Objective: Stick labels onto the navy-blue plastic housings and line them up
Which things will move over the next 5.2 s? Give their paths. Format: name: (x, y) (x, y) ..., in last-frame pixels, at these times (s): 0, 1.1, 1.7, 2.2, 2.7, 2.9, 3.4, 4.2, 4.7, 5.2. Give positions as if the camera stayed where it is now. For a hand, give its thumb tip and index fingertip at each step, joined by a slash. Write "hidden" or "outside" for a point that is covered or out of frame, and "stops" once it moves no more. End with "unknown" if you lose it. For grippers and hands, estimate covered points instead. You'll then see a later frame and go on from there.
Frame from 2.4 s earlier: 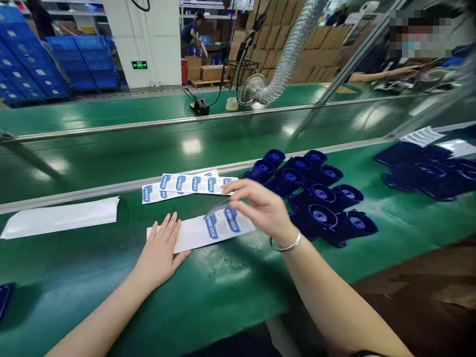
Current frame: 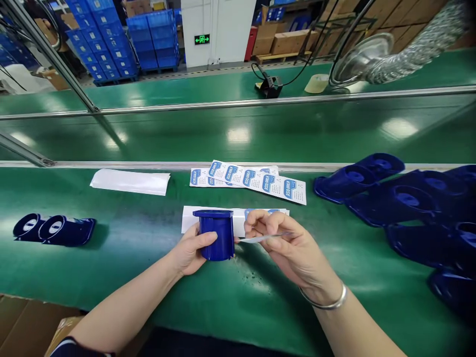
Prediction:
blue and white label: (257, 238) (267, 223) (260, 239) (248, 241) stops
left hand: (218, 234)/(227, 222) (207, 218)/(223, 216) (223, 230)/(214, 207) (222, 232)/(215, 208) (222, 229)/(219, 210) stops
right hand: (265, 237)/(269, 235) (262, 220)/(266, 218) (253, 235)/(262, 238) (239, 241)/(247, 238) stops

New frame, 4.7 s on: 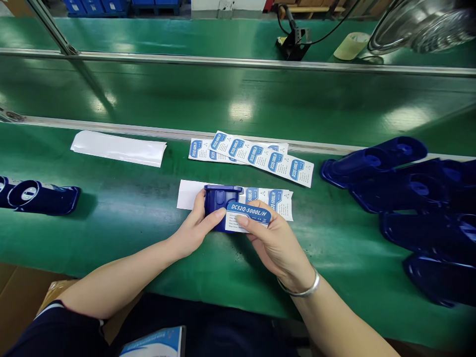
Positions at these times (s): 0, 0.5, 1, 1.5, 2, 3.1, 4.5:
blue and white label: (248, 217) (248, 218) (247, 218) (247, 218) (247, 217) (246, 217) (240, 223)
left hand: (222, 207)/(217, 184) (222, 207)/(218, 186) (224, 210)/(220, 188) (234, 223)/(221, 188) (232, 223)/(220, 188) (231, 224)/(217, 187) (234, 227)/(227, 199)
right hand: (239, 216)/(246, 216) (239, 216)/(246, 216) (239, 216)/(247, 216) (240, 215)/(246, 216) (239, 215)/(244, 214) (241, 213)/(244, 211) (256, 211)/(265, 235)

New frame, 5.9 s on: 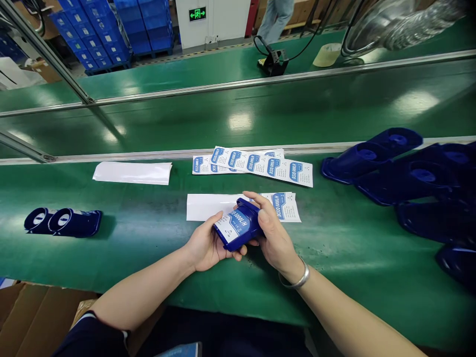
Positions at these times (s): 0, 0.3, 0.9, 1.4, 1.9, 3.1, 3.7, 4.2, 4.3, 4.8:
navy-blue plastic housing: (238, 225) (239, 226) (242, 224) (240, 226) (239, 236) (237, 235) (237, 233) (231, 236) (230, 237) (236, 228)
blue and white label: (232, 226) (234, 227) (237, 224) (234, 228) (231, 240) (229, 240) (228, 231) (223, 241) (222, 240) (229, 229)
left hand: (224, 210)/(249, 224) (225, 210)/(242, 218) (255, 254)/(234, 213) (222, 206)/(239, 212) (231, 218)/(238, 217) (234, 220)/(237, 216) (246, 240)/(240, 213) (234, 217)/(236, 216) (235, 219)/(235, 214) (252, 244)/(235, 214)
right hand: (259, 210)/(245, 194) (256, 213)/(248, 194) (261, 209)/(251, 194) (258, 221)/(251, 196) (257, 250)/(241, 212) (251, 246)/(238, 214) (256, 242)/(244, 209) (242, 250)/(232, 217) (241, 248)/(232, 216) (250, 234)/(243, 207)

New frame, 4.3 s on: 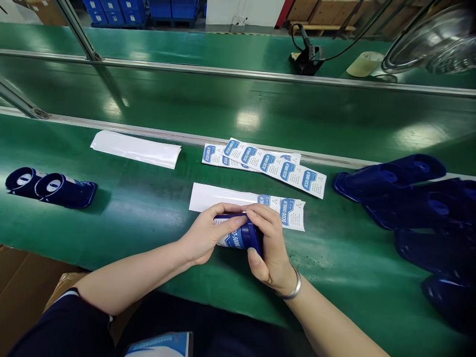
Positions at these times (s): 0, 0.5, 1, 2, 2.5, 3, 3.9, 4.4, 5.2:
navy-blue plastic housing: (239, 233) (242, 226) (239, 219) (254, 218) (183, 223) (82, 198) hidden hidden hidden
blue and white label: (230, 235) (236, 225) (232, 217) (247, 216) (191, 213) hidden hidden hidden hidden
navy-blue plastic housing: (451, 300) (451, 300) (451, 300) (451, 300) (451, 300) (451, 300) (451, 300) (467, 268) (206, 175)
blue and white label: (268, 200) (268, 200) (268, 200) (268, 200) (268, 200) (268, 200) outside outside (367, 238)
left hand: (248, 216)/(245, 210) (258, 244)/(244, 210) (254, 228)/(238, 200) (250, 231)/(247, 198) (198, 229)/(184, 198) (83, 198)/(60, 184) (244, 211)/(245, 184) (243, 202)/(242, 174) (214, 173)/(205, 157)
right hand: (248, 247)/(248, 212) (261, 234)/(258, 204) (255, 221)/(253, 196) (278, 209)/(263, 189) (268, 209)/(254, 201) (274, 208)/(264, 195) outside outside (310, 238)/(326, 207)

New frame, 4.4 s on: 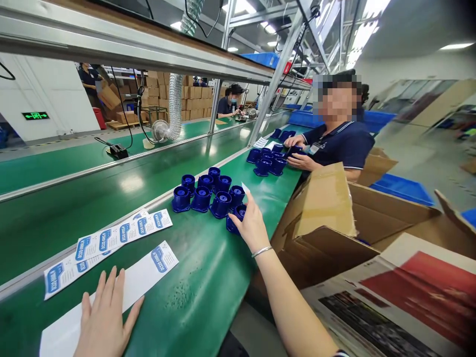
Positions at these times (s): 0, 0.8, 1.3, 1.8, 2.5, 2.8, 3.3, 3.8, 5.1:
navy-blue plastic housing: (237, 219) (76, 319) (98, 348) (122, 327) (128, 317) stops
blue and white label: (245, 189) (105, 325) (124, 290) (135, 304) (136, 315) stops
left hand: (138, 299)/(123, 271) (57, 329)/(55, 308) (71, 336)/(91, 305) (100, 334)/(112, 308) (104, 333)/(105, 304) (102, 333)/(106, 304) (104, 333)/(108, 303) (105, 333)/(107, 303) (119, 339)/(111, 303)
right hand: (233, 212)/(248, 193) (90, 356)/(110, 302) (126, 281)/(128, 259) (124, 306)/(138, 298) (121, 330)/(134, 315) stops

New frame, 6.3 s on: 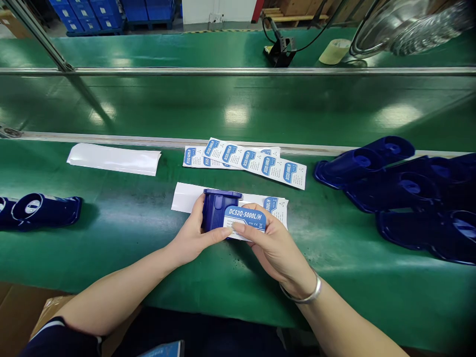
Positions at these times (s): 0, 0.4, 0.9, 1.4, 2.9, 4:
navy-blue plastic housing: (220, 212) (219, 212) (216, 210) (209, 207) (234, 228) (237, 226)
blue and white label: (245, 222) (243, 223) (242, 215) (231, 212) (228, 230) (233, 226)
left hand: (231, 228)/(223, 195) (226, 220)/(220, 194) (236, 239)/(213, 194) (220, 213)/(215, 194) (219, 208)/(249, 234) (249, 270)/(232, 202)
right hand: (235, 222)/(239, 217) (234, 224)/(238, 218) (240, 214)/(236, 207) (252, 213)/(251, 213) (262, 205)/(244, 187) (256, 208)/(247, 192)

